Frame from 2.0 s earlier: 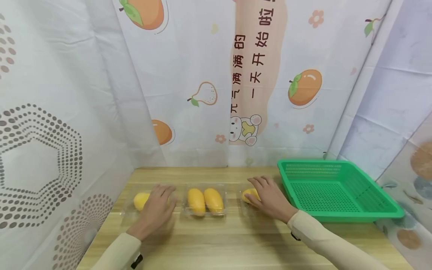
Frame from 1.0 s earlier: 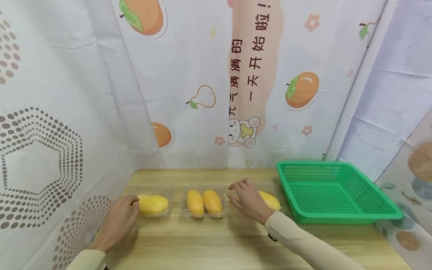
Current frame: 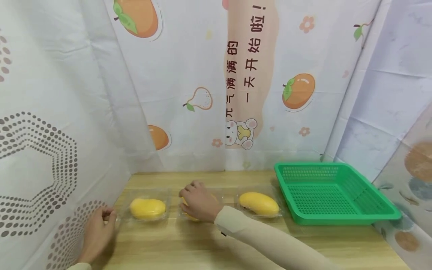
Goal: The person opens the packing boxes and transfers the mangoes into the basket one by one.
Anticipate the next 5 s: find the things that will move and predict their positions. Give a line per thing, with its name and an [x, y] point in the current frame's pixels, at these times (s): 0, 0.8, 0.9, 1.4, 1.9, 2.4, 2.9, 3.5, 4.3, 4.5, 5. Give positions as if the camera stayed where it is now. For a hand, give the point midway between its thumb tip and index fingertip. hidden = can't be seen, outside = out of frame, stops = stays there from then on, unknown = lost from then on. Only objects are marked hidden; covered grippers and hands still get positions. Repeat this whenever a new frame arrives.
left hand: [107, 213] [111, 222] [113, 223] [115, 224] [115, 226] [115, 229] [113, 233] stops
right hand: [176, 203] [141, 216] [137, 217] [124, 221] [119, 225] [115, 230] [109, 236] [109, 236] [114, 232] stops

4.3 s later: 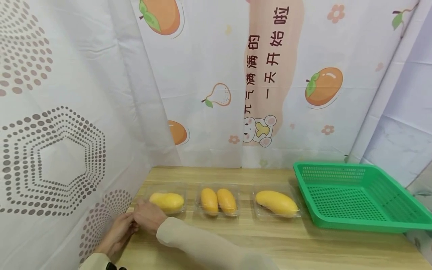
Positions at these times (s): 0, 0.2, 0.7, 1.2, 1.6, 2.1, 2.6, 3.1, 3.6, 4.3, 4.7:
right hand: [137, 220] [137, 219] [136, 218] [137, 214] [140, 216] [154, 211] [165, 210] [163, 209] [166, 210] [164, 194] [169, 180]

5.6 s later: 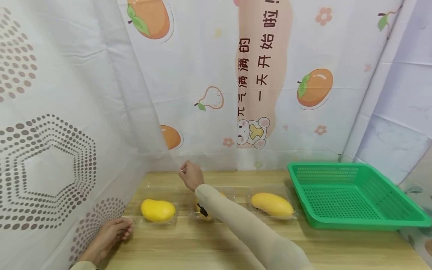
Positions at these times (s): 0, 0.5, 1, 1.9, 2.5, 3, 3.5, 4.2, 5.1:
bright yellow mango: [158, 211] [158, 211] [158, 211] [158, 211] [158, 211] [157, 210] [157, 210] [156, 204] [163, 198]
right hand: [177, 173] [177, 186] [179, 191] [165, 198] [158, 215] [159, 219] [159, 219] [158, 210] [166, 200]

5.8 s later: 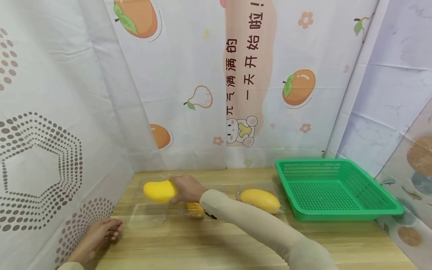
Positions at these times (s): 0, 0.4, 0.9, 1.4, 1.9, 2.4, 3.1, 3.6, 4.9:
bright yellow mango: [161, 191] [168, 189] [180, 186] [188, 185] [196, 181] [205, 180] [215, 178] [221, 176] [242, 174]
right hand: [165, 194] [173, 192] [185, 189] [192, 187] [200, 185] [208, 184] [218, 182] [225, 181] [245, 178]

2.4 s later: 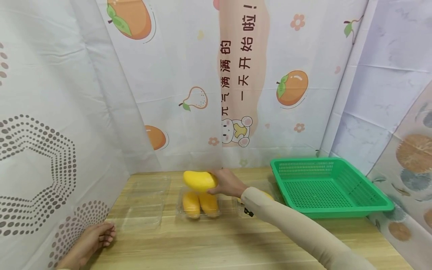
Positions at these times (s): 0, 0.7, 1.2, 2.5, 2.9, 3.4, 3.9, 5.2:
bright yellow mango: [200, 181] [211, 179] [217, 177] [238, 174] [248, 171] [256, 171] [266, 170] [288, 174]
right hand: [204, 185] [214, 182] [221, 181] [241, 178] [251, 175] [260, 175] [270, 174] [293, 178]

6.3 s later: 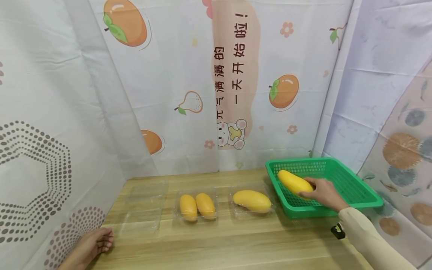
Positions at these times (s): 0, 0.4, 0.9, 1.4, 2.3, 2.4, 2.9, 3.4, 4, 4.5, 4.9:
bright yellow mango: [296, 184] [297, 190] [297, 194] [298, 197] stops
clear plastic clamshell box: [142, 211] [143, 211] [143, 210] [143, 210] [143, 211] [142, 211] [143, 210] [142, 205] [142, 201] stops
left hand: [109, 235] [109, 235] [109, 235] [108, 235] [108, 235] [108, 235] [109, 233] [108, 229] [121, 233] [130, 229] [137, 228]
right hand: [300, 189] [300, 194] [302, 198] [302, 201] [301, 193] [300, 192] [291, 187] [280, 185] [271, 185] [258, 185] [246, 188]

